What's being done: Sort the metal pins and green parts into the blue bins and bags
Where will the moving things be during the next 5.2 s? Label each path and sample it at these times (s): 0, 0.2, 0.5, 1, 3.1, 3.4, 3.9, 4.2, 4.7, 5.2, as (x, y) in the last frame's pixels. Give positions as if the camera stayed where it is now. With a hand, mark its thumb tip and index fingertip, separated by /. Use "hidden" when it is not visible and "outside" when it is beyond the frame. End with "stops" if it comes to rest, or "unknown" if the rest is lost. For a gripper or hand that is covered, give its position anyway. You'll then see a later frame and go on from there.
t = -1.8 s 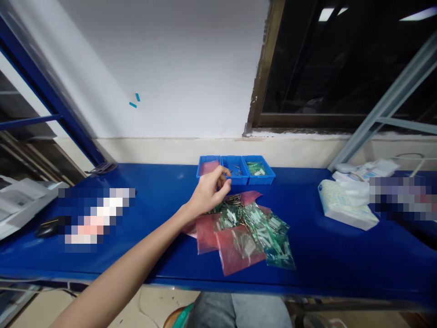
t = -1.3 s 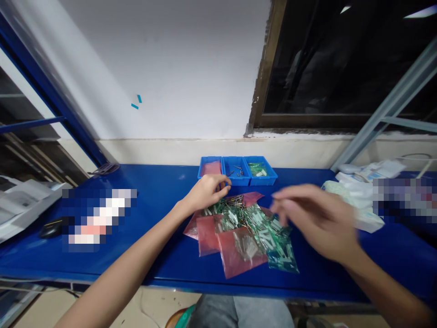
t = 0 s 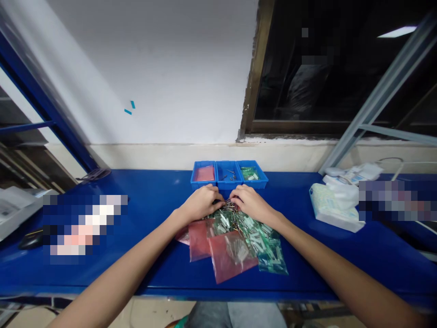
right hand: (233, 198)/(232, 204) (233, 198)/(233, 204) (233, 198)/(231, 203) (233, 197)/(231, 201) (238, 192)/(238, 199) (238, 190)/(237, 197) (237, 192)/(234, 198) (235, 195)/(232, 197) (238, 191)/(235, 193) (234, 193)/(233, 200)

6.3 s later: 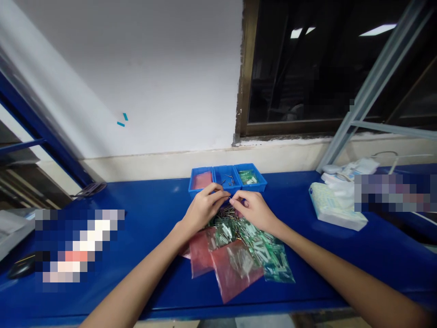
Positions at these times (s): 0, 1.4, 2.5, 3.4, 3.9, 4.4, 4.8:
small clear bag of green parts: (206, 218) (206, 218) (210, 205) (232, 189) (233, 191) (228, 190) (230, 190)
left hand: (226, 198)/(230, 196) (213, 191)/(215, 184) (216, 194)/(216, 192) (224, 198)/(227, 181) (224, 201)/(231, 193) (222, 194)/(226, 182) (224, 199)/(228, 189)
right hand: (230, 200)/(233, 207) (235, 186)/(231, 187) (229, 208)/(221, 194) (234, 194)/(233, 196) (231, 197)/(227, 196) (234, 195)/(229, 201) (237, 197)/(234, 182)

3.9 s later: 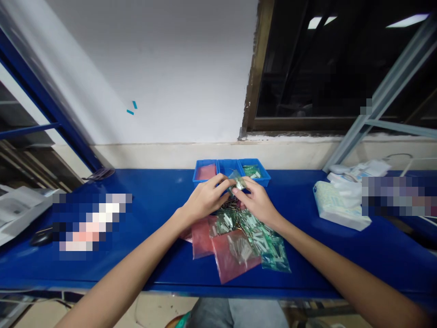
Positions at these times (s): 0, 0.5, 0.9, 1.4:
left hand: (227, 192)/(234, 185) (225, 185)/(231, 173) (228, 190)/(232, 180) (228, 182)/(227, 179)
right hand: (234, 188)/(230, 187) (237, 186)/(232, 192) (240, 189)/(238, 174) (248, 177)/(244, 174)

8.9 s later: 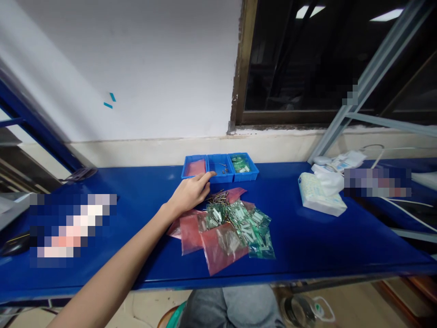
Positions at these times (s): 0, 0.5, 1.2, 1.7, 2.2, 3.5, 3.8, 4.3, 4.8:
left hand: (209, 184)/(215, 174) (202, 178)/(209, 170) (206, 192)/(209, 193) (208, 195)/(212, 194) (208, 194)/(212, 196) (216, 185)/(219, 184) (211, 181)/(214, 177) (220, 184)/(219, 184) (217, 185)/(218, 184)

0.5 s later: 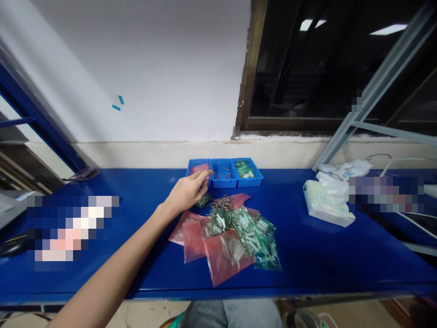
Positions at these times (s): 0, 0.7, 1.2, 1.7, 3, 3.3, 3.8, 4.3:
left hand: (206, 183)/(213, 175) (209, 198)/(212, 199) (211, 200)/(215, 200) (211, 199)/(215, 201) (220, 190)/(223, 190) (215, 186)/(219, 182) (224, 189)/(223, 190) (221, 190)/(222, 190)

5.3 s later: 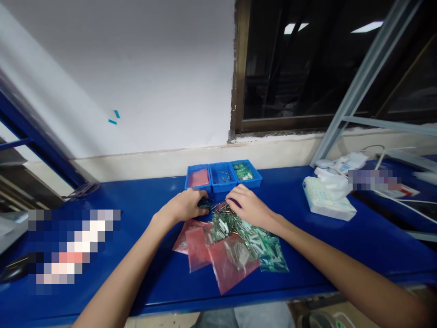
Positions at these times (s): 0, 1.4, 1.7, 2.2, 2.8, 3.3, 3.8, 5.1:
small clear bag of green parts: (203, 203) (224, 198) (231, 189) (225, 186) (246, 170) stops
left hand: (204, 208)/(207, 202) (220, 193)/(221, 192) (221, 199)/(229, 189) (222, 193)/(222, 180) (235, 173)/(244, 169) (240, 173)/(243, 175) (217, 193)/(220, 194) (221, 205)/(227, 203)
right hand: (229, 201)/(227, 206) (225, 197)/(227, 199) (231, 188)/(238, 194) (232, 187)/(231, 188) (254, 168)/(250, 164) (249, 173)/(246, 168) (236, 201)/(233, 205) (240, 192)/(241, 195)

